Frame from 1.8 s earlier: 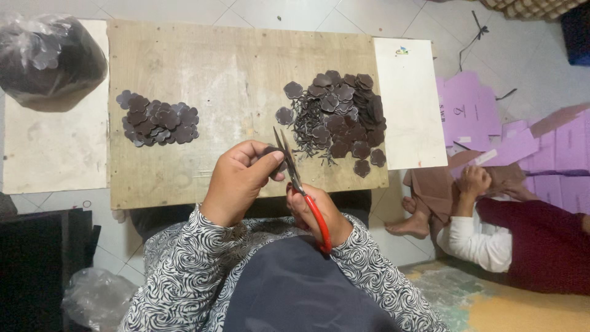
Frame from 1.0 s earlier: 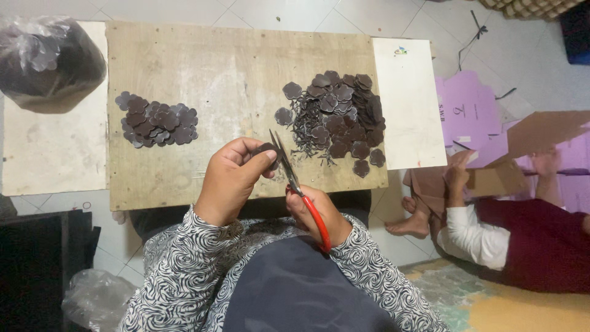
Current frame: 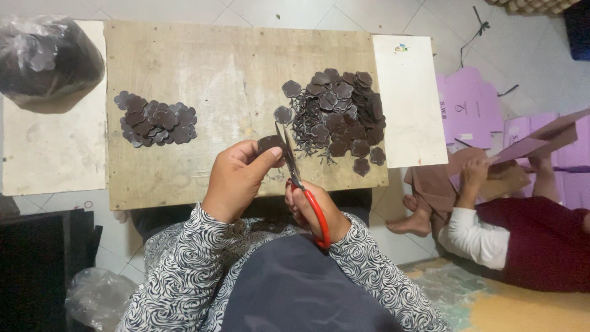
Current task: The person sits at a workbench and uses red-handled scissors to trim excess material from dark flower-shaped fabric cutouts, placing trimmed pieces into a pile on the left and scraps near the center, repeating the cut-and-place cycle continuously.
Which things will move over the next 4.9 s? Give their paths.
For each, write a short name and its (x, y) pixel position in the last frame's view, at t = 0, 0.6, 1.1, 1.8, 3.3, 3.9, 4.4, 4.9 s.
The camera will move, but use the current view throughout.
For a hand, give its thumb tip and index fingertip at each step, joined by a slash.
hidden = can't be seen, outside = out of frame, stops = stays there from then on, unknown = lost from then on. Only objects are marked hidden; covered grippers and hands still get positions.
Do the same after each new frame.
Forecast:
left hand: (276, 152)/(279, 155) (274, 153)/(278, 156) (273, 152)/(277, 154) (277, 153)/(281, 157) (274, 157)/(273, 165) stops

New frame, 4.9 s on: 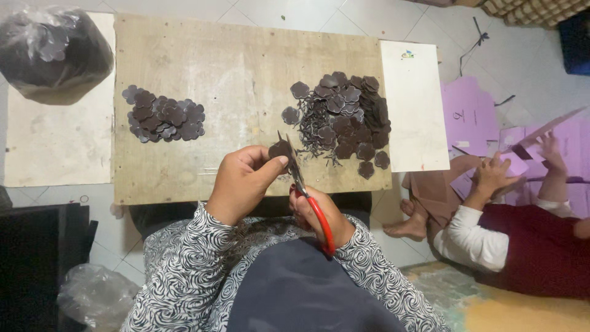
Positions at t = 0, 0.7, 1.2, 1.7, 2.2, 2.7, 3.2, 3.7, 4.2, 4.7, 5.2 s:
dark flower-shaped fabric cutout: (280, 153) (280, 162) (286, 167) (282, 165) (286, 163) (284, 161) (276, 158) (272, 157) stops
right hand: (301, 199)/(297, 210) (298, 208)/(285, 211) (307, 210)/(283, 206) (304, 207)/(281, 201) (300, 195)/(292, 207) (300, 195)/(293, 208) (297, 194)/(293, 209) (294, 203)/(286, 211) (294, 198)/(287, 209) (295, 193)/(288, 209) (295, 199)/(288, 211)

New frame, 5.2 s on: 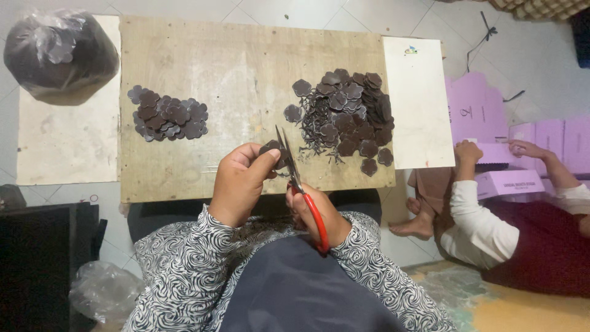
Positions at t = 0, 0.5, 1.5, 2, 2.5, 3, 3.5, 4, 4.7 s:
left hand: (274, 152)/(276, 160) (276, 152)/(278, 157) (273, 150)/(277, 157) (273, 152)/(278, 147) (276, 157)/(274, 149) (279, 158)/(277, 150) (278, 156)/(274, 151) (275, 154)/(272, 146) (274, 161)/(263, 145)

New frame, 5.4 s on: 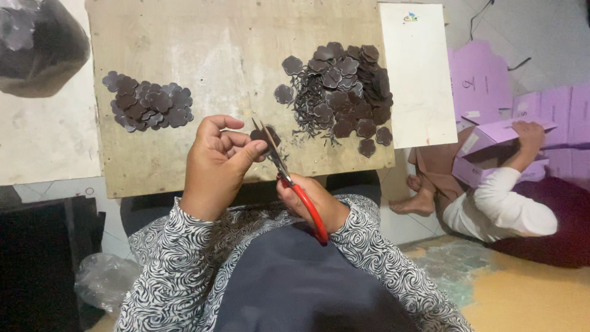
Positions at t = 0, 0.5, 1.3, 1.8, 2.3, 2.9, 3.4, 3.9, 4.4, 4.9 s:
dark flower-shaped fabric cutout: (265, 139) (266, 140) (273, 144) (274, 145) (273, 148) (275, 149) stops
left hand: (260, 144)/(241, 125) (259, 146)/(238, 131) (271, 152)/(261, 139) (265, 150)/(260, 140) (268, 152)/(261, 142) (273, 153)/(266, 144) (273, 154)/(264, 148) (279, 155)/(276, 154) stops
right hand: (283, 190)/(284, 199) (286, 194)/(285, 201) (293, 200)/(279, 197) (294, 198)/(282, 199) (293, 202)/(280, 201) (296, 200)/(278, 198) (295, 194)/(276, 194) (297, 191)/(279, 193) (295, 186)/(282, 197) (292, 182)/(287, 196)

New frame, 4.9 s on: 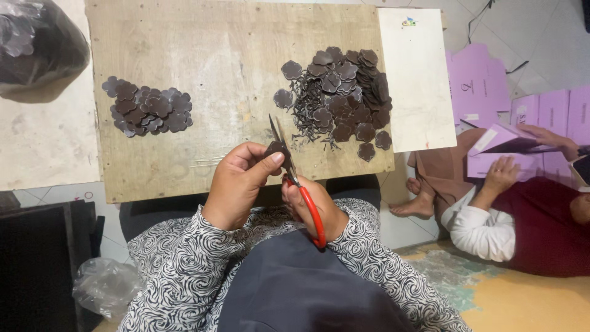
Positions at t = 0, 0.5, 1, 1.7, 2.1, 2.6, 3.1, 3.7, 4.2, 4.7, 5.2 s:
dark flower-shaped fabric cutout: (277, 154) (270, 151) (265, 155) (264, 155) (262, 155) (264, 150) (273, 150) (269, 151) (269, 145) (267, 151) (265, 150)
left hand: (278, 157)/(276, 157) (266, 152)/(266, 149) (264, 154)/(263, 159) (268, 156)/(268, 161) (265, 155)/(266, 159) (266, 152)/(267, 155) (276, 156)/(280, 155) (270, 152)/(275, 157) (270, 152)/(276, 155) (269, 159)/(272, 162) (265, 156)/(268, 162)
right hand: (292, 187)/(287, 201) (292, 186)/(289, 199) (290, 203)/(282, 202) (293, 196)/(288, 204) (292, 194)/(291, 205) (294, 194)/(292, 206) (297, 189)/(292, 200) (296, 192)/(293, 203) (296, 189)/(294, 203) (292, 197)/(290, 206) (292, 198)/(291, 208)

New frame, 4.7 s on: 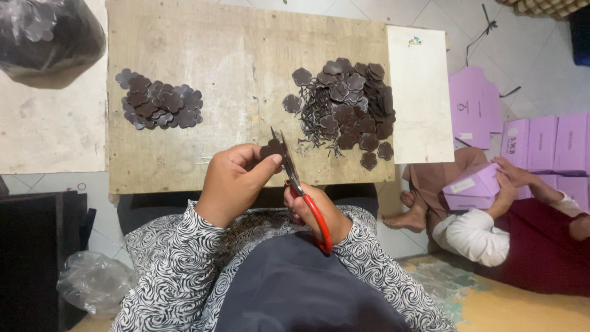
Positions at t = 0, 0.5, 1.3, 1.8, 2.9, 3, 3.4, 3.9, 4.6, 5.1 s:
red-handled scissors: (293, 179) (292, 181) (292, 182) (292, 181) (289, 162) (308, 151) (322, 157) (321, 164) (306, 174) (296, 182)
dark flower-shaped fabric cutout: (274, 152) (273, 151) (275, 156) (274, 156) (236, 131) (253, 143) (237, 132) (280, 162) (273, 149) (277, 152)
left hand: (276, 160)/(278, 163) (272, 157)/(274, 163) (274, 159)/(274, 157) (275, 160)/(275, 162) (238, 136)/(234, 128) (254, 149)/(252, 143) (238, 137)/(238, 136) (280, 164)/(280, 163) (271, 153)/(274, 152) (277, 156)/(280, 151)
right hand: (296, 199)/(292, 208) (296, 199)/(293, 210) (296, 206)/(289, 209) (296, 205)/(287, 209) (294, 176)/(292, 186) (306, 165)/(298, 177) (321, 169)/(307, 183) (318, 180)/(301, 187) (305, 193)/(294, 188) (295, 206)/(283, 201)

